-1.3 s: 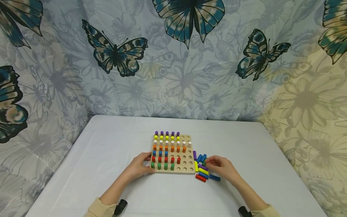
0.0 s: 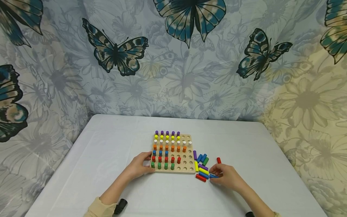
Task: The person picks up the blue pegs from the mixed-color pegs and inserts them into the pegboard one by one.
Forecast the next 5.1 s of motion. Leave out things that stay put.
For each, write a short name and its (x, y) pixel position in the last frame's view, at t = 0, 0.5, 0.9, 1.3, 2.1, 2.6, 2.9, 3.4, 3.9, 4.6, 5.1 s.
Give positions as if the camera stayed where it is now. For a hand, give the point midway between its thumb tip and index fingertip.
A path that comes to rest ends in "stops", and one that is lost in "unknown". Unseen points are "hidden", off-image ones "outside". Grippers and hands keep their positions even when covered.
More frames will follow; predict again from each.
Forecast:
blue peg: (214, 176) (214, 176) (214, 176) (213, 174) (205, 166) (199, 160) (194, 158) (189, 156) (184, 153) (178, 151) (174, 152)
right hand: (215, 178) (215, 179) (215, 178) (215, 176) (209, 167) (202, 162) (197, 160) (192, 158) (187, 155) (181, 153) (179, 153)

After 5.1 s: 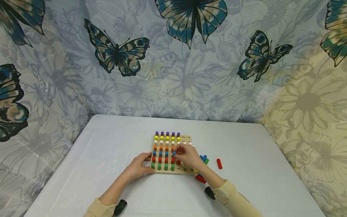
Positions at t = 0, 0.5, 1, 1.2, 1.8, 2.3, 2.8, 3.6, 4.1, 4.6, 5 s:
right hand: (179, 154) (178, 154) (177, 155) (177, 155) (178, 154) (185, 153) (193, 157) (204, 167) (206, 173) (205, 176) (204, 176)

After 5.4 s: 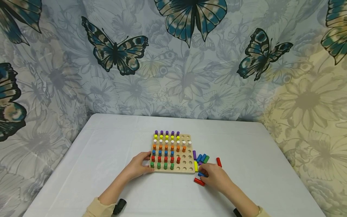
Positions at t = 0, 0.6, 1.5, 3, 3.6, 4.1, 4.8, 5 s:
blue peg: (201, 174) (201, 173) (198, 167) (185, 154) (180, 152) stops
right hand: (203, 177) (204, 175) (203, 169) (188, 156) (184, 154) (184, 155) (185, 154) (187, 154)

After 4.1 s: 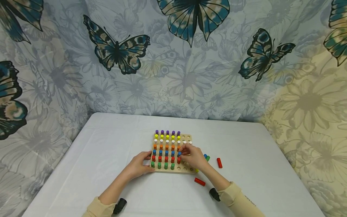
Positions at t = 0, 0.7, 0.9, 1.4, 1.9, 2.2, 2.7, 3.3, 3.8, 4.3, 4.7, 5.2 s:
blue peg: (205, 156) (205, 156) (205, 156) (205, 156) (205, 156) (205, 156) (205, 156) (205, 157) (205, 159) (205, 159) (203, 157) (198, 156)
right hand: (184, 155) (185, 155) (187, 154) (195, 154) (204, 155) (207, 155) (208, 156) (207, 159) (207, 162) (207, 161) (205, 160) (203, 159)

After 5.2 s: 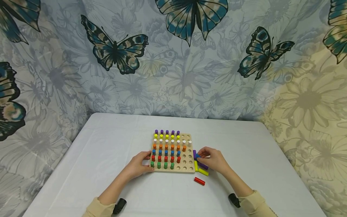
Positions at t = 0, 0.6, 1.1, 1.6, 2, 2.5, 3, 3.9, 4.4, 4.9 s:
blue peg: (198, 156) (193, 154) (190, 153) (186, 153) stops
right hand: (203, 158) (197, 156) (194, 154) (191, 154) (190, 154) (190, 155) (191, 155) (197, 153) (201, 154) (203, 157)

